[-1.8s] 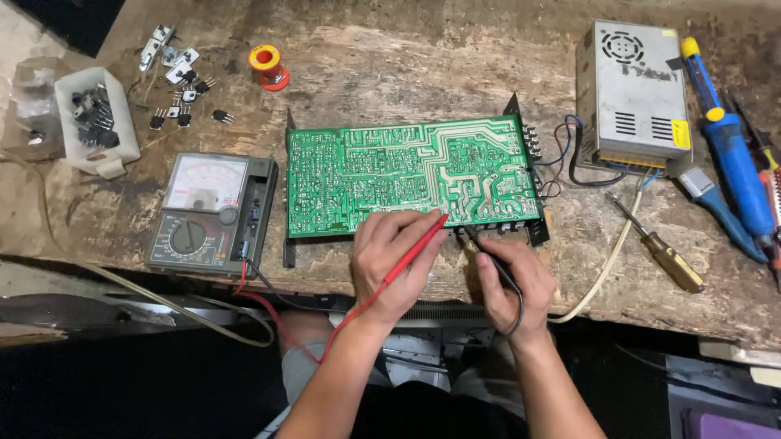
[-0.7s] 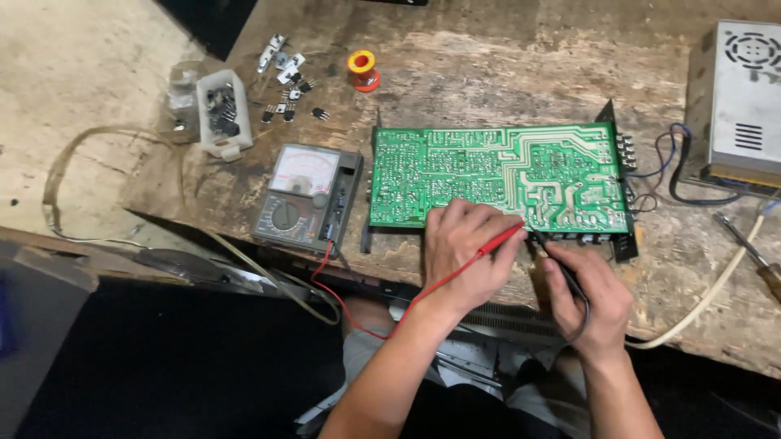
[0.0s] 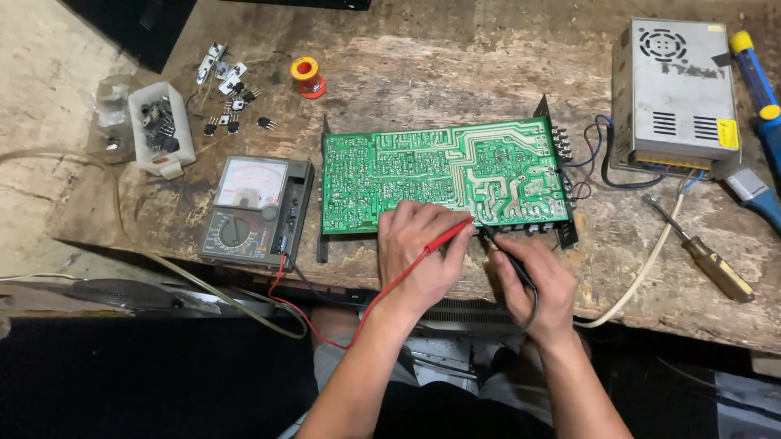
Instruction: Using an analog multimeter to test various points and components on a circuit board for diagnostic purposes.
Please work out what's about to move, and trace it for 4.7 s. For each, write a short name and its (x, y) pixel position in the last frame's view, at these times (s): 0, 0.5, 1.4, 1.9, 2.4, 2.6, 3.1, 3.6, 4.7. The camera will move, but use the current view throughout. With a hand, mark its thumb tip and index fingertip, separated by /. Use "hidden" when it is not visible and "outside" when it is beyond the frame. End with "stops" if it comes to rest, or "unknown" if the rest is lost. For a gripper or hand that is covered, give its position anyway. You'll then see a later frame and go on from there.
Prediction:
red multimeter probe: (449, 234) (449, 232) (440, 248) (449, 262) (454, 260) (454, 260) (456, 259) (482, 228) (487, 223)
black multimeter probe: (508, 259) (505, 257) (525, 248) (511, 242) (512, 240) (513, 239) (536, 246) (560, 257) (538, 250)
left hand: (470, 229)/(471, 223) (469, 229)/(470, 223) (466, 231)/(463, 221) (468, 239)/(466, 227) (469, 238)/(469, 227) (469, 237)/(469, 226) (475, 241)/(474, 227) (514, 224)/(509, 213) (503, 224)/(505, 216)
right hand: (494, 254)/(491, 241) (493, 255)/(489, 244) (516, 246)/(514, 229) (503, 238)/(496, 223) (505, 237)/(496, 223) (506, 238)/(498, 222) (527, 243)/(521, 231) (549, 247)/(544, 238) (531, 248)/(527, 239)

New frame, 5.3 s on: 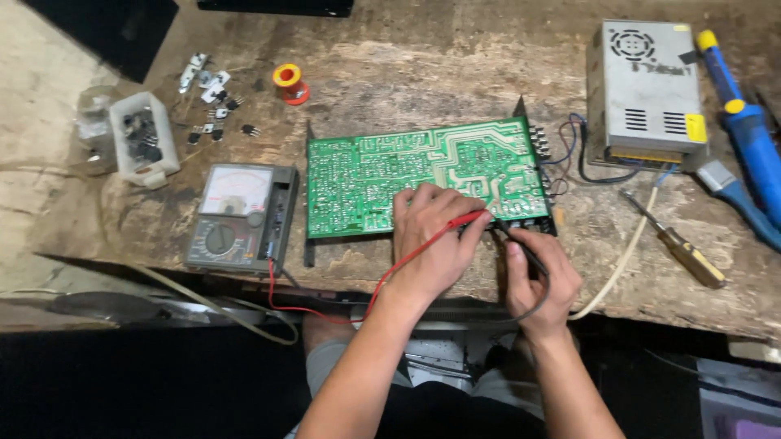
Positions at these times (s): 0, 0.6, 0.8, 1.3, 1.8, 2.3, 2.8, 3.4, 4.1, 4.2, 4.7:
red multimeter probe: (469, 218) (467, 218) (471, 218) (465, 231) (470, 236) (471, 237) (470, 239) (472, 239) (474, 244) (474, 243) (474, 253)
left hand: (487, 219)/(483, 211) (484, 217)/(483, 211) (485, 218)/(483, 213) (486, 224)/(485, 217) (489, 228)/(488, 218) (489, 226)/(488, 218) (484, 226)/(483, 219) (484, 229)/(485, 220) (487, 234)/(487, 226) stops
right hand: (516, 242)/(510, 232) (515, 243)/(509, 233) (512, 243)/(508, 235) (520, 234)/(517, 224) (515, 225)/(511, 214) (513, 225)/(511, 215) (509, 228)/(507, 218) (513, 229)/(510, 220) stops

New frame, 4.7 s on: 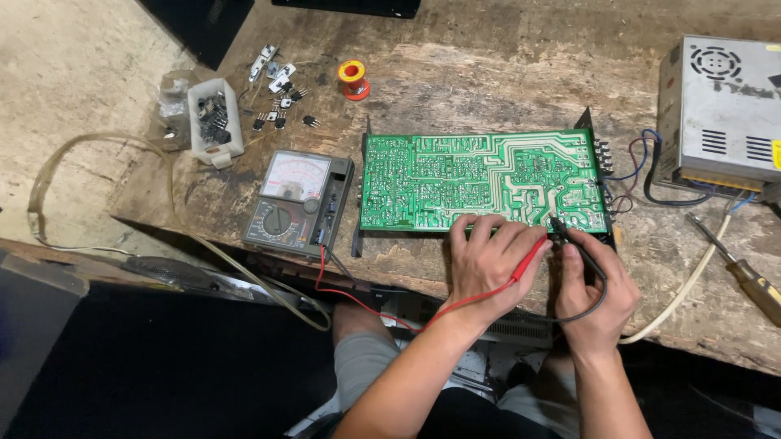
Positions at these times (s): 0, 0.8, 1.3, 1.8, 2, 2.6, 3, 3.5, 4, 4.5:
red multimeter probe: (530, 257) (531, 265) (532, 263) (532, 262) (531, 262) (535, 268) (531, 267) (472, 254) (481, 262) (483, 261)
black multimeter probe: (576, 246) (580, 246) (580, 244) (580, 245) (578, 244) (582, 249) (578, 251) (574, 257) (543, 260) (545, 262)
left hand: (544, 242)/(545, 231) (546, 241)/(547, 232) (546, 239)/(549, 231) (543, 241)/(547, 230) (542, 241)/(545, 231) (545, 246)/(549, 238) (544, 248)/(547, 236) (498, 237)/(492, 224) (506, 243)/(499, 230) (506, 241)/(501, 228)
right hand: (572, 242)/(570, 232) (571, 243)/(571, 230) (574, 244)/(574, 232) (572, 242)/(572, 232) (572, 244)/(571, 234) (578, 246)/(576, 236) (572, 248)/(572, 238) (561, 254)/(561, 242) (534, 263)/(531, 250) (532, 262)/(530, 250)

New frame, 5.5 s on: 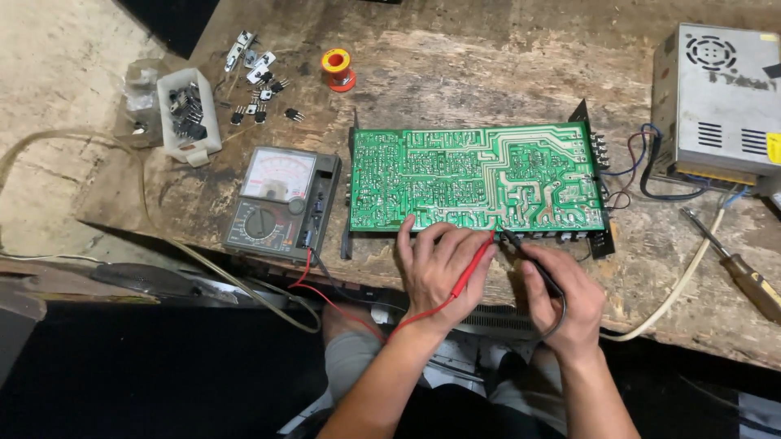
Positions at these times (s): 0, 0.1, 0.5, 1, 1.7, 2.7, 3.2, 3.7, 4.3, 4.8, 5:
red multimeter probe: (473, 265) (474, 266) (473, 268) (474, 268) (475, 266) (360, 213) (396, 115) (153, 436) (460, 74) (538, 78) (531, 91)
black multimeter probe: (533, 260) (534, 261) (534, 268) (536, 266) (546, 265) (635, 279) (645, 170) (535, 288) (682, 75) (629, 101) (631, 107)
green circuit board: (473, 179) (473, 179) (473, 179) (473, 179) (473, 179) (480, 177) (491, 115) (472, 123) stops
left hand: (494, 245)/(490, 235) (494, 245)/(490, 235) (496, 248)/(490, 238) (495, 249)/(490, 236) (498, 247)/(492, 234) (379, 192)/(371, 180) (434, 89)/(431, 75) (193, 394)/(211, 364) (519, 52)/(518, 40) (571, 67)/(570, 64) (560, 82)/(555, 83)
right hand: (525, 262)/(520, 250) (525, 262)/(520, 250) (523, 268)/(521, 255) (526, 266)/(522, 255) (543, 265)/(534, 252) (621, 257)/(623, 228) (639, 153)/(630, 133) (510, 287)/(502, 278) (654, 63)/(630, 69) (609, 89)/(592, 95) (605, 95)/(589, 102)

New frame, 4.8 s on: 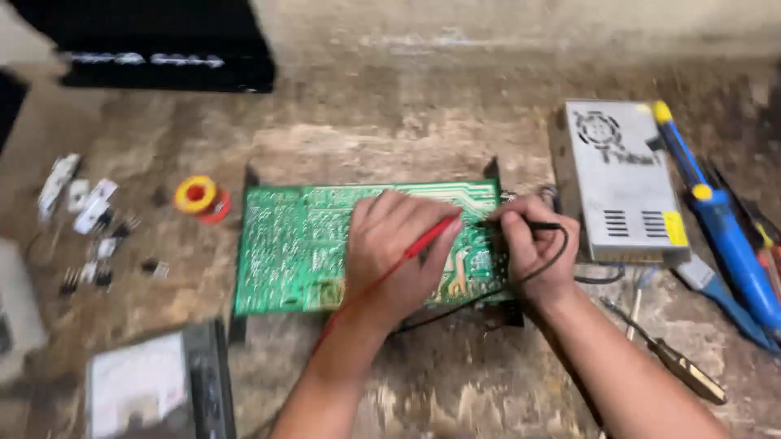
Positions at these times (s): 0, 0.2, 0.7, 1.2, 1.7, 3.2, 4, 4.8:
red multimeter probe: (431, 235) (427, 242) (428, 245) (431, 259) (438, 256) stops
black multimeter probe: (527, 223) (531, 233) (527, 248) (537, 254) (529, 252) (522, 237) (511, 242) (512, 244)
left hand: (463, 225)/(461, 217) (455, 233)/(450, 229) (451, 224)/(448, 228) (455, 239)/(450, 244) (460, 255)/(458, 249) (451, 257)/(438, 262) (451, 255)/(451, 253) (455, 254)/(452, 250)
right hand: (506, 210)/(491, 216) (503, 219)/(489, 224) (509, 234)/(492, 244) (530, 241)/(509, 239) (508, 233)/(491, 244) (494, 230)/(493, 237) (492, 226)/(479, 239) (491, 230)/(477, 245)

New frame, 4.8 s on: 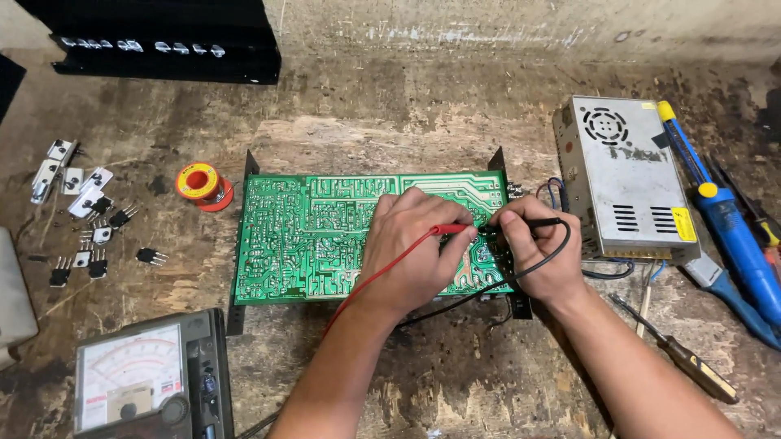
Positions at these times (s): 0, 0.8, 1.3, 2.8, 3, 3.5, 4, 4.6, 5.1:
red multimeter probe: (451, 229) (446, 228) (457, 222) (447, 223) (449, 227) (448, 226) (451, 224) (429, 208) (447, 219)
left hand: (471, 232)/(468, 227) (465, 232)/(461, 230) (473, 235)/(471, 233) (470, 233)/(463, 233) (468, 232)/(465, 232) (464, 231)/(460, 230) (470, 232)/(464, 229) (456, 203)/(450, 195) (467, 220)/(466, 212)
right hand: (505, 209)/(491, 225) (502, 210)/(489, 224) (520, 207)/(509, 215) (504, 218)/(500, 227) (498, 219)/(488, 228) (493, 219)/(484, 230) (498, 224)/(492, 228) (512, 212)/(500, 225) (504, 204)/(491, 211)

